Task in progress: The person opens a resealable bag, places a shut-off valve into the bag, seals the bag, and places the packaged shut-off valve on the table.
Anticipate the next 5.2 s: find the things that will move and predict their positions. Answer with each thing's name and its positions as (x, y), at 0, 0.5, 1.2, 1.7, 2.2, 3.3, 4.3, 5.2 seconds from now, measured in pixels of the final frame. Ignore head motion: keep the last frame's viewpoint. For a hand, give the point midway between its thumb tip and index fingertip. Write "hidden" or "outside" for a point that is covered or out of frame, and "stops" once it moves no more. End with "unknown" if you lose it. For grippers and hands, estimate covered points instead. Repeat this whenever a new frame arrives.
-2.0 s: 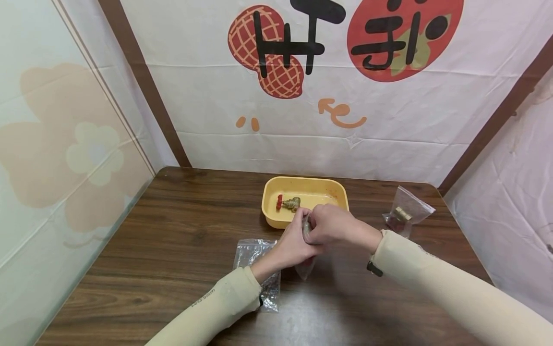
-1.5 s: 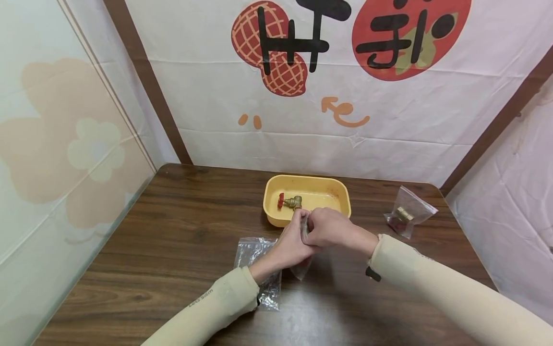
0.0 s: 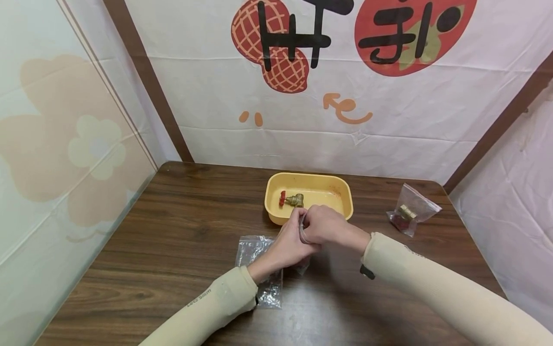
clear resealable plastic bag: (302, 256) (305, 254) (304, 246) (308, 247) (312, 244) (314, 246) (317, 246) (317, 249)
shut-off valve with red handwheel: (303, 235) (305, 235) (301, 246) (306, 249) (310, 252) (314, 252) (317, 253) (317, 255)
left hand: (304, 229) (305, 228) (292, 233) (302, 235) (301, 228) (302, 232) (306, 250) (293, 243)
right hand: (300, 231) (302, 233) (309, 248) (314, 243) (320, 241) (322, 251) (326, 255) (331, 245)

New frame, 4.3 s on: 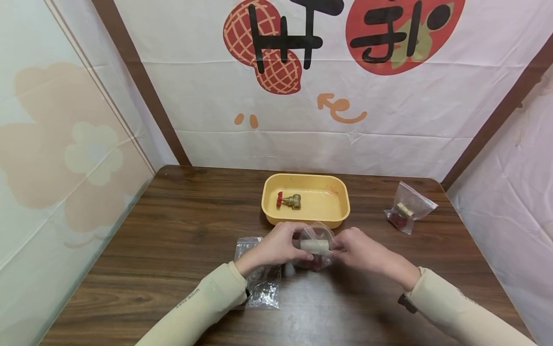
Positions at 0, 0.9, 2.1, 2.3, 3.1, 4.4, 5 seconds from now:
left hand: (302, 250) (289, 244) (286, 235) stops
right hand: (322, 255) (326, 244) (292, 236) (289, 235) (289, 234) (298, 236) (303, 236)

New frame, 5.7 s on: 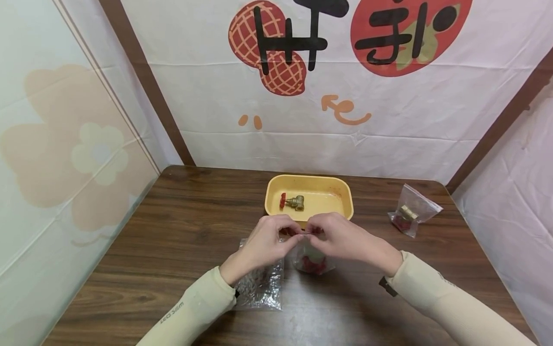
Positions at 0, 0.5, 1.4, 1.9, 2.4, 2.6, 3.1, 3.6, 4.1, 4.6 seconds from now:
right hand: (297, 238) (297, 239) (294, 238) (302, 238) (305, 238) (306, 238) (309, 239) (311, 240) (314, 240) (317, 240)

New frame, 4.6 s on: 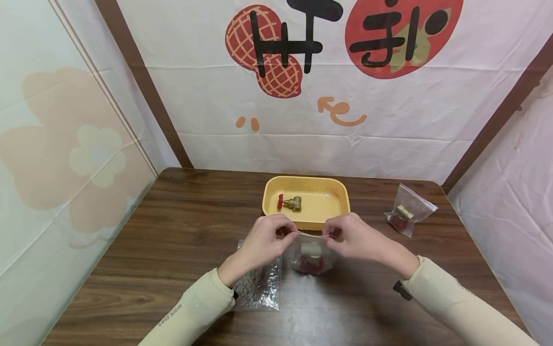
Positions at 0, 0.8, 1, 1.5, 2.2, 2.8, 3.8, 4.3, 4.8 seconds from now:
right hand: (315, 240) (322, 241) (322, 241) (326, 244) (321, 243) (313, 240) (305, 241) (306, 241) (311, 242)

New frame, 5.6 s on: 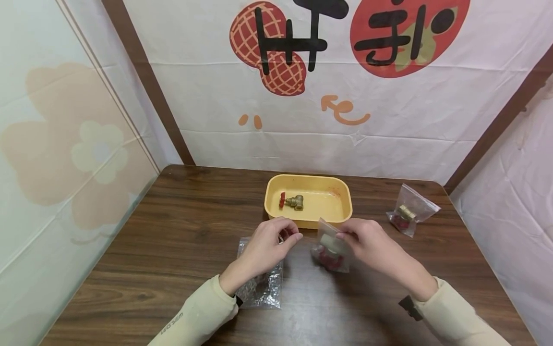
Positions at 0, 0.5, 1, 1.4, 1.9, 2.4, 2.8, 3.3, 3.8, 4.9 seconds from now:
clear resealable plastic bag: (333, 247) (344, 243) (356, 241) (367, 235) (378, 229) (384, 223) (386, 220) (388, 220) (388, 219) (397, 215)
shut-off valve with red handwheel: (332, 252) (342, 248) (354, 244) (366, 239) (375, 233) (381, 227) (383, 225) (385, 224) (385, 224) hidden
left hand: (288, 237) (290, 235) (290, 234) (290, 234) (291, 235) (289, 234) (287, 234) (282, 231) (277, 230) (250, 231)
right hand: (326, 236) (338, 233) (351, 228) (363, 223) (373, 216) (379, 211) (381, 208) (383, 207) (382, 208) (343, 219)

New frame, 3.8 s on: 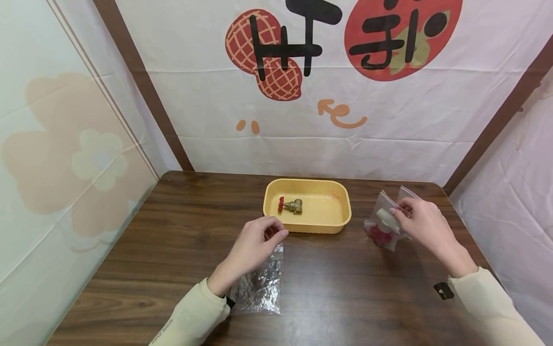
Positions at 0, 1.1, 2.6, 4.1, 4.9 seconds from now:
empty clear resealable plastic bag: (258, 278) (258, 278) (272, 277) (293, 283) (299, 285)
left hand: (274, 234) (248, 235) (260, 259) (270, 263) (277, 264)
right hand: (381, 211) (341, 222) (307, 253) (298, 250) (297, 257)

